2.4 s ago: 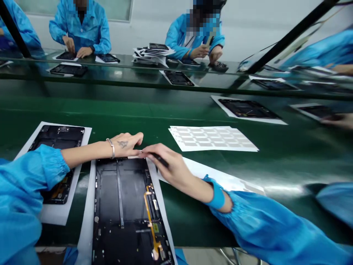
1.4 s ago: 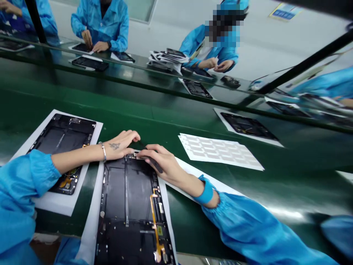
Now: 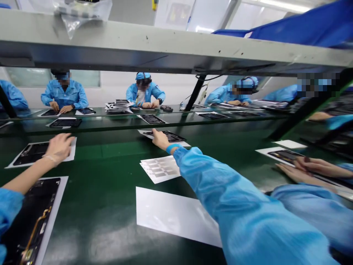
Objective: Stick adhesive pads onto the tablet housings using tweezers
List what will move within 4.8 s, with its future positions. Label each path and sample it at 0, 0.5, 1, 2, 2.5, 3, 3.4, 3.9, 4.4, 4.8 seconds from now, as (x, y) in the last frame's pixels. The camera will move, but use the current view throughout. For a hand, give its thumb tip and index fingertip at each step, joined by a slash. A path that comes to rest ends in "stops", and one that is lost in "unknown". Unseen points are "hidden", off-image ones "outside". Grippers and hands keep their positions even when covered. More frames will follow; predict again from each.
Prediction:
black tweezers: hidden (174, 161) (294, 227) (280, 227) (316, 234) (149, 187) (125, 185) (122, 186) stops
black tablet housing on white liner: (40, 152) (12, 165) stops
black tablet housing on white liner: (166, 137) (114, 180) (98, 254) (102, 250) (102, 250) outside outside stops
small pale adhesive pad: hidden hidden hidden (261, 243) (268, 234) (135, 208) (117, 206) stops
left hand: (73, 144)/(74, 141) (97, 200)/(103, 205) outside (243, 263)/(259, 260) outside (95, 205)/(99, 200) (96, 211)/(106, 207) stops
right hand: (152, 140)/(151, 134) (159, 166)/(153, 158) (277, 220)/(264, 220) (268, 224)/(265, 235) (308, 228)/(291, 229) (140, 188)/(140, 191) (117, 184)/(124, 196) (114, 185)/(122, 196) stops

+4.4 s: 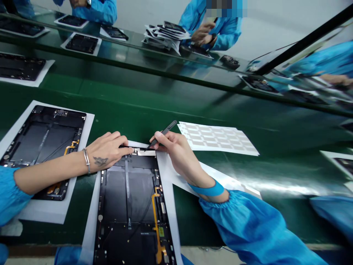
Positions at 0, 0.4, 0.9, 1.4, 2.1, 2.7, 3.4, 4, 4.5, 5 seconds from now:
black tweezers: (162, 135) (162, 135) (163, 134) (161, 141) (157, 145) (176, 144) (178, 144) (178, 145) (180, 143) (189, 145)
left hand: (122, 152)/(130, 152) (121, 152)/(130, 152) (120, 152)/(134, 151) (120, 151)/(133, 150) (117, 152)/(131, 150) (127, 151)/(137, 151) (125, 152)/(136, 151) (125, 153)/(137, 153) (124, 152)/(136, 152) (134, 153)/(152, 153)
right hand: (154, 131)/(156, 145) (153, 132)/(156, 146) (152, 132)/(152, 144) (152, 139)/(147, 146) (147, 144)/(141, 150) (169, 141)/(161, 146) (171, 141)/(163, 147) (171, 141)/(165, 149) (171, 141)/(165, 148) (176, 143)/(166, 144)

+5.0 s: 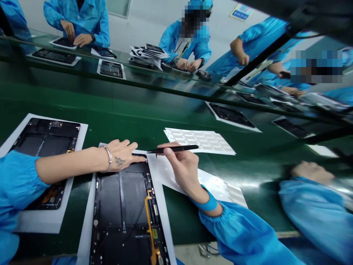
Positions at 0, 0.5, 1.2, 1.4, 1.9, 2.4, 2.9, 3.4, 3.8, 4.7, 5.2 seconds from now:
black tweezers: (173, 149) (153, 155) (167, 157) (175, 151) (158, 166) (155, 161) (138, 158) (151, 165) (204, 125) hidden hidden
black tablet housing on white liner: (127, 215) (127, 215) (127, 215) (127, 215) (127, 215) (127, 215) (127, 215) (127, 215) (125, 167) (28, 93) (28, 93)
black tablet housing on white liner: (232, 116) (232, 116) (232, 116) (232, 116) (232, 116) (232, 116) (232, 116) (232, 116) (232, 116) (207, 97) (141, 103)
left hand: (127, 160)/(144, 159) (116, 162)/(127, 163) (116, 163)/(126, 162) (122, 158)/(129, 157) (141, 155)/(136, 150) (123, 153)/(131, 148) (122, 154)/(133, 144) (122, 152)/(122, 145) (107, 114)/(105, 117) unknown
right hand: (162, 148)/(155, 149) (145, 155)/(138, 162) (155, 158)/(151, 160) (166, 151)/(159, 151) (151, 163)/(139, 158) (149, 162)/(139, 160) (136, 163)/(125, 162) (140, 161)/(132, 161) (192, 124)/(186, 120) (174, 96)/(178, 92) (152, 118)/(143, 106)

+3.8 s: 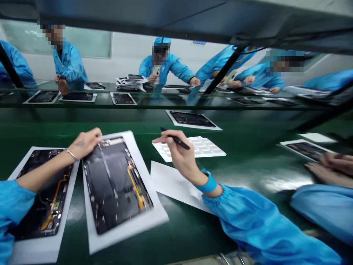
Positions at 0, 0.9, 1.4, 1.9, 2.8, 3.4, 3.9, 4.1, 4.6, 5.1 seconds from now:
black tweezers: (175, 139) hidden hidden (329, 181) (293, 196) (317, 200) (195, 169) (150, 157) (136, 159) (135, 159)
black tablet housing on white liner: (117, 184) (37, 136) stops
black tablet housing on white liner: (193, 119) (186, 112) (126, 126) (111, 219) (124, 203) (124, 203) (124, 203) (123, 232) (125, 235) (125, 235)
small pale adhesive pad: hidden hidden hidden hidden (261, 203) (276, 204) (175, 184) (133, 175) (128, 177) (129, 177)
right hand: (166, 139)/(162, 137) (160, 115)/(163, 111) (137, 137)/(128, 129) (314, 181)/(279, 173) (284, 191)/(269, 196) (311, 190)/(289, 197) unknown

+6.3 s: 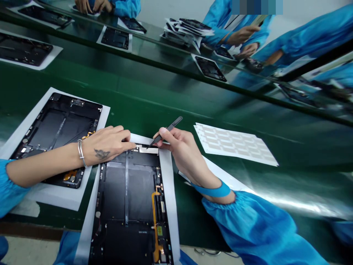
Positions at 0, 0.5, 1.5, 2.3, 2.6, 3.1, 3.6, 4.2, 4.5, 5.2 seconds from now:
black tweezers: (165, 132) (165, 131) (165, 131) (158, 144) (159, 144) (183, 137) (179, 142) (166, 143) (161, 145) (168, 149)
left hand: (126, 148)/(131, 147) (127, 147)/(133, 147) (121, 145)/(133, 146) (119, 146)/(131, 146) (120, 147)/(131, 147) (120, 144)/(131, 147) (125, 148)/(136, 148) (124, 150)/(135, 150) (120, 150)/(133, 151) (122, 153)/(135, 154)
right hand: (158, 127)/(156, 139) (158, 126)/(158, 141) (156, 129)/(153, 141) (150, 143)/(143, 147) (151, 143)/(142, 146) (177, 135)/(164, 140) (172, 139)/(162, 146) (160, 143)/(151, 148) (156, 145)/(146, 152) (161, 150)/(154, 150)

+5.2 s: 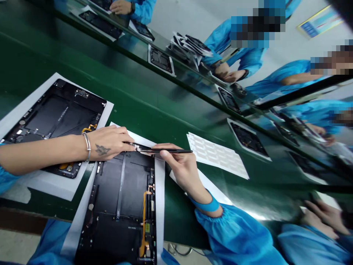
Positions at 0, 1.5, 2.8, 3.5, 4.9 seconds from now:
black tweezers: (165, 151) (187, 143) (168, 158) (144, 148) outside
left hand: (120, 149)/(132, 152) (128, 141)/(143, 150) (121, 138)/(131, 148) (117, 136)/(127, 145) (172, 105)/(181, 99)
right hand: (159, 150)/(152, 150) (177, 143)/(166, 137) (160, 154)/(151, 151) (139, 149)/(128, 144) outside

